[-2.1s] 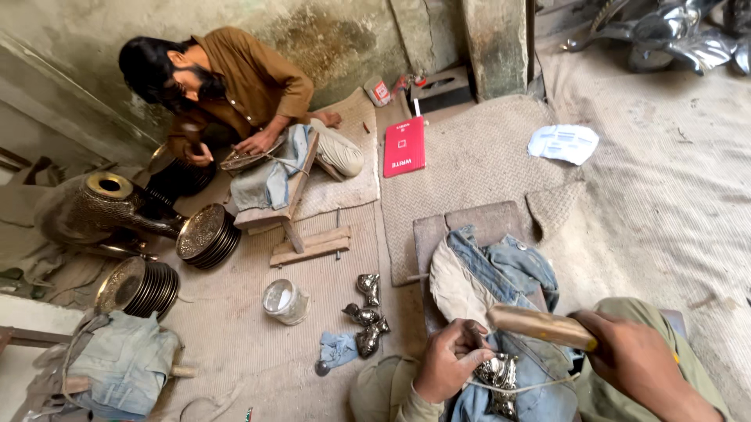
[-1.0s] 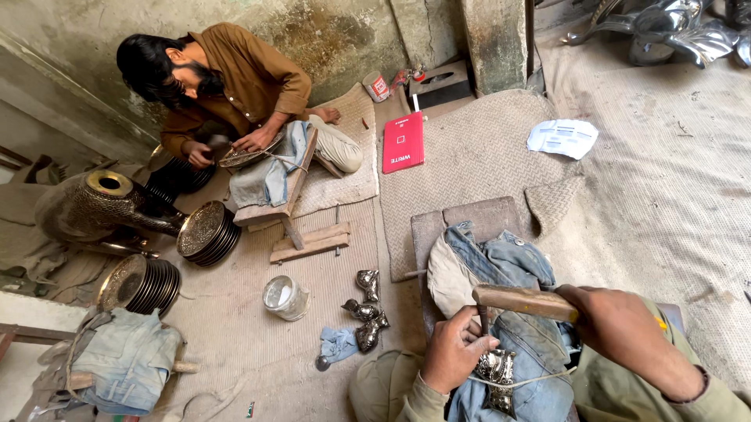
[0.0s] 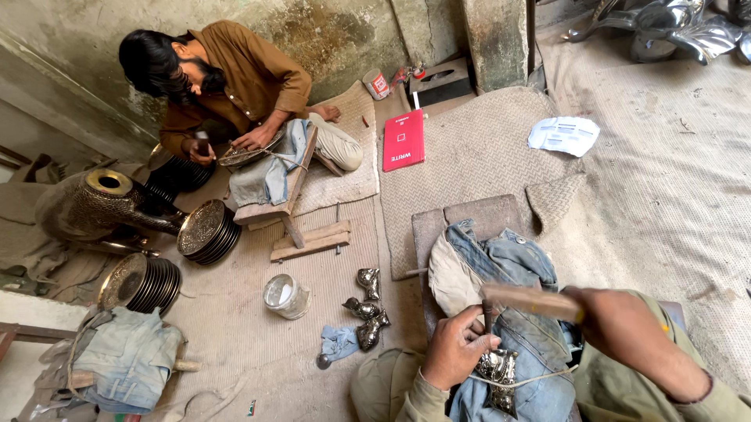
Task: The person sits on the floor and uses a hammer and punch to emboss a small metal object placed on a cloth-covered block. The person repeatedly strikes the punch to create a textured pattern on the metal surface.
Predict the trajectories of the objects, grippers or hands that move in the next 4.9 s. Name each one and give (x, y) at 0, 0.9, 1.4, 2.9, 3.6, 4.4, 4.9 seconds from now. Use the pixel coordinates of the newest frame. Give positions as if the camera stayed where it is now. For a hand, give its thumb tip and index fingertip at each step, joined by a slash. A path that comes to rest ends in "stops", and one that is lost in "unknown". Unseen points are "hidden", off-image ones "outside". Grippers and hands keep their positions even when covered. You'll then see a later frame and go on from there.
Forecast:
wooden stick mallet with yellow handle: (541, 302) (549, 297) (555, 295) (511, 286) (495, 355) (585, 379) (596, 373)
dark metal punch: (488, 322) (489, 324) (490, 324) (460, 322) (458, 328) (445, 352) (482, 361)
shiny embossed metal figurine: (500, 376) (500, 376) (500, 376) (493, 354) (488, 376) (495, 389) (495, 389)
left hand: (499, 338)/(498, 311) (500, 343)/(500, 315) (499, 344)/(498, 321) (468, 336)/(466, 321) (462, 344)/(458, 327) (466, 360)/(452, 344) (494, 376)/(487, 354)
right hand: (568, 320)/(553, 296) (573, 326)/(563, 298) (572, 327)/(567, 298) (502, 338)/(506, 318) (515, 387)/(507, 362) (567, 405)/(572, 385) (592, 413)/(603, 389)

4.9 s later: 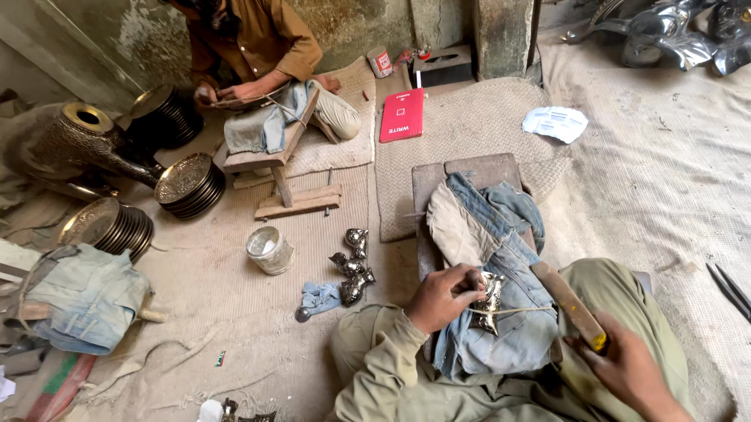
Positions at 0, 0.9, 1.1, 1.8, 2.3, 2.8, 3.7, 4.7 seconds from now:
wooden stick mallet with yellow handle: (573, 306) (554, 285) (551, 279) (567, 287) (554, 287) (559, 291) (560, 291) (584, 317)
dark metal punch: (474, 282) (485, 282) (483, 279) (489, 283) (484, 281) (487, 284) (488, 282) (504, 284)
left hand: (485, 295)/(480, 276) (491, 295)/(489, 269) (491, 295)/(490, 273) (490, 298)/(493, 272) (489, 298)/(492, 272) (490, 300)/(495, 274) (489, 301)/(494, 276) (497, 297)/(513, 274)
right hand: (567, 340)/(577, 321) (589, 304)/(583, 275) (595, 305)/(587, 275) (585, 306)/(586, 280) (596, 315)/(587, 287) (594, 308)/(591, 285) (602, 312)/(594, 290) (578, 340)/(579, 323)

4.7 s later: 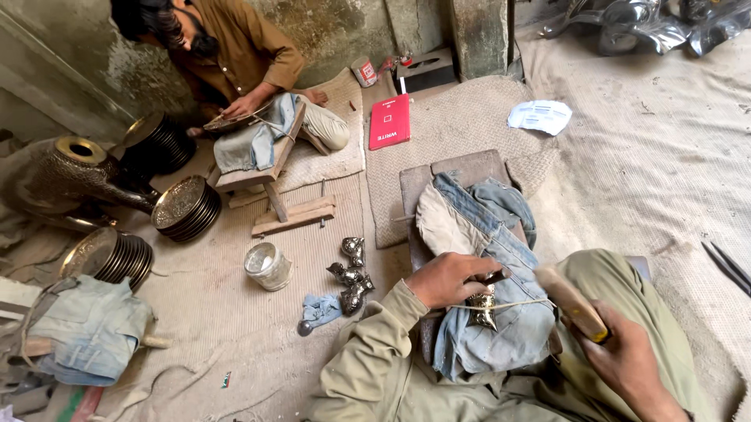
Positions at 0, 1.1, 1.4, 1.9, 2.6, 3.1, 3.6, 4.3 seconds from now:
wooden stick mallet with yellow handle: (575, 305) (553, 285) (571, 294) (553, 289) (579, 301) (557, 295) (583, 309) (579, 299)
dark metal punch: (492, 278) (491, 271) (490, 277) (493, 274) (492, 283) (493, 281) (493, 288) (474, 266)
left hand: (487, 291)/(500, 267) (490, 289)/(496, 265) (487, 287)/(500, 268) (490, 290)/(499, 266) (486, 293)/(502, 275) (486, 296)/(499, 276) (484, 296)/(495, 275) (487, 275)/(488, 258)
right hand: (571, 329)/(571, 311) (585, 310)/(584, 290) (580, 308)/(582, 282) (580, 317)/(583, 295) (578, 313)/(586, 295) (578, 325)/(578, 295) (583, 326)/(585, 298) (589, 316)/(585, 296)

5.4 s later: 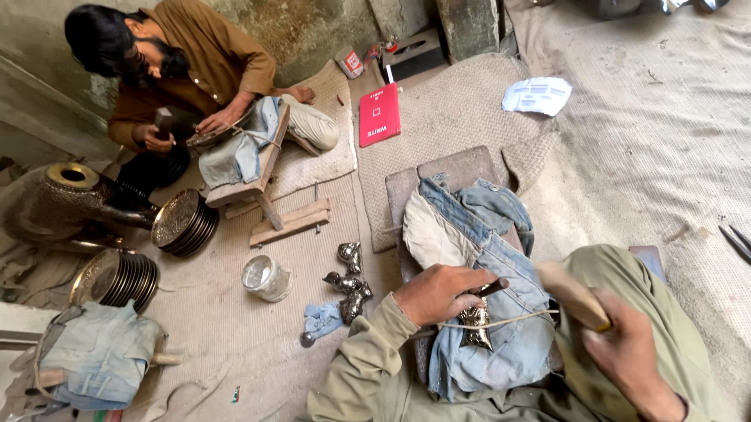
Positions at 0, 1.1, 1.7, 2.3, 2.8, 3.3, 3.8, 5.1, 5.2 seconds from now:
wooden stick mallet with yellow handle: (577, 298) (555, 294) (555, 292) (556, 291) (590, 302) (571, 295) (565, 284) (587, 274) (556, 280)
dark metal punch: (489, 288) (492, 284) (493, 283) (493, 284) (490, 289) (486, 283) (477, 263) (501, 263) (501, 263)
left hand: (482, 303)/(494, 275) (482, 301)/(496, 274) (482, 301)/(498, 276) (484, 302)/(500, 277) (480, 304)/(496, 277) (480, 302)/(490, 273) (483, 291)/(483, 259) (492, 289)/(503, 255) (490, 288)/(504, 256)
right hand: (582, 320)/(579, 298) (576, 324)/(575, 302) (571, 324)/(572, 297) (569, 322)/(572, 303) (572, 313)/(581, 294) (578, 327)/(580, 292) (570, 317)/(571, 304) (566, 306)/(571, 288) (566, 314)/(567, 302)

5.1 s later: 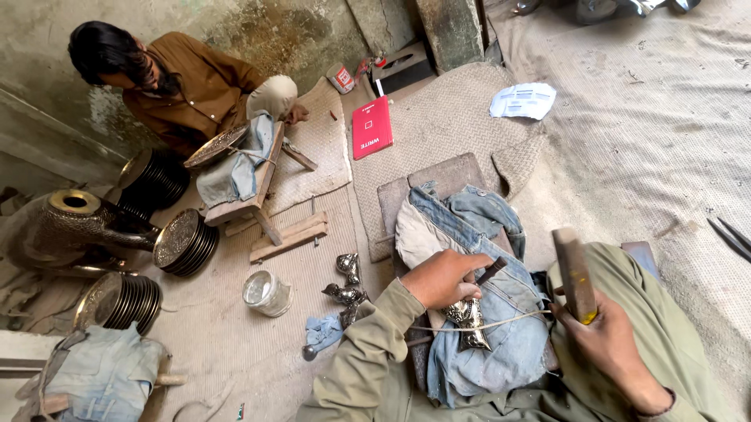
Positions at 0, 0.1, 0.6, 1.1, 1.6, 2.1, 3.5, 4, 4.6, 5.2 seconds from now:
wooden stick mallet with yellow handle: (576, 278) (548, 285) (571, 281) (553, 283) (564, 285) (558, 289) (573, 274) (610, 290) (554, 255) (516, 232)
dark metal punch: (489, 271) (489, 271) (490, 272) (490, 270) (490, 268) (489, 270) (486, 269) (407, 257) (412, 280) (447, 249)
left hand: (482, 297)/(491, 263) (480, 296)/(492, 263) (482, 296)/(493, 262) (482, 293)/(494, 259) (479, 291)/(493, 260) (477, 292)/(495, 261) (475, 295)/(488, 265) (419, 274)/(416, 254) (430, 288)/(421, 279) (458, 261)/(447, 243)
right hand: (557, 310)/(562, 292) (559, 319)/(560, 307) (554, 315)/(560, 298) (556, 320)/(561, 304) (556, 319)/(561, 290) (553, 319)/(555, 296) (558, 311)/(563, 291) (582, 316)/(591, 296) (554, 302)/(561, 271) (549, 258)/(529, 219)

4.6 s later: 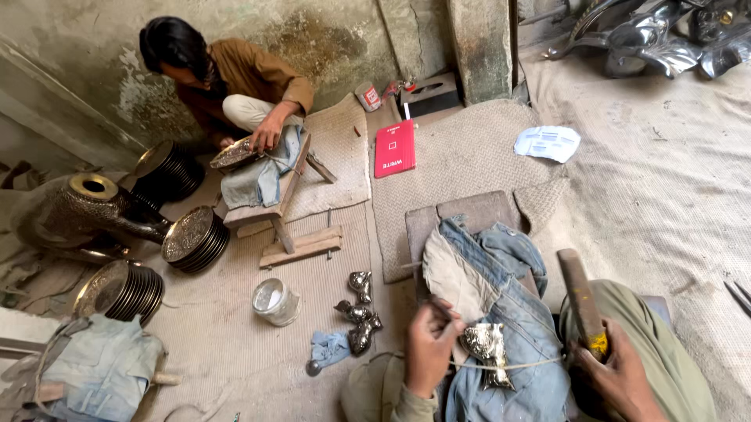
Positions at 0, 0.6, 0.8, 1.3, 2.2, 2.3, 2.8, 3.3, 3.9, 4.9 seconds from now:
wooden stick mallet with yellow handle: (583, 304) (553, 278) (542, 276) (539, 264) (527, 257) (521, 247) (518, 263) (522, 240) (513, 243) (513, 228)
dark metal punch: (444, 313) (486, 288) (486, 291) (484, 285) (476, 279) (476, 281) (472, 283) (471, 283) stops
left hand: (462, 323)/(453, 312) (496, 302)/(486, 282) (498, 305)/(486, 287) (495, 299)/(482, 287) (487, 294)/(478, 276) (486, 296)/(478, 277) (483, 299)/(474, 284) (481, 299)/(477, 279) stops
right hand: (579, 351)/(589, 321) (586, 310)/(569, 268) (584, 297)/(556, 255) (580, 286)/(549, 243) (549, 275)/(537, 251) (563, 269)/(534, 231) (556, 280)/(519, 243) (569, 267)/(540, 227) (553, 259)/(524, 229) (554, 245)/(526, 215)

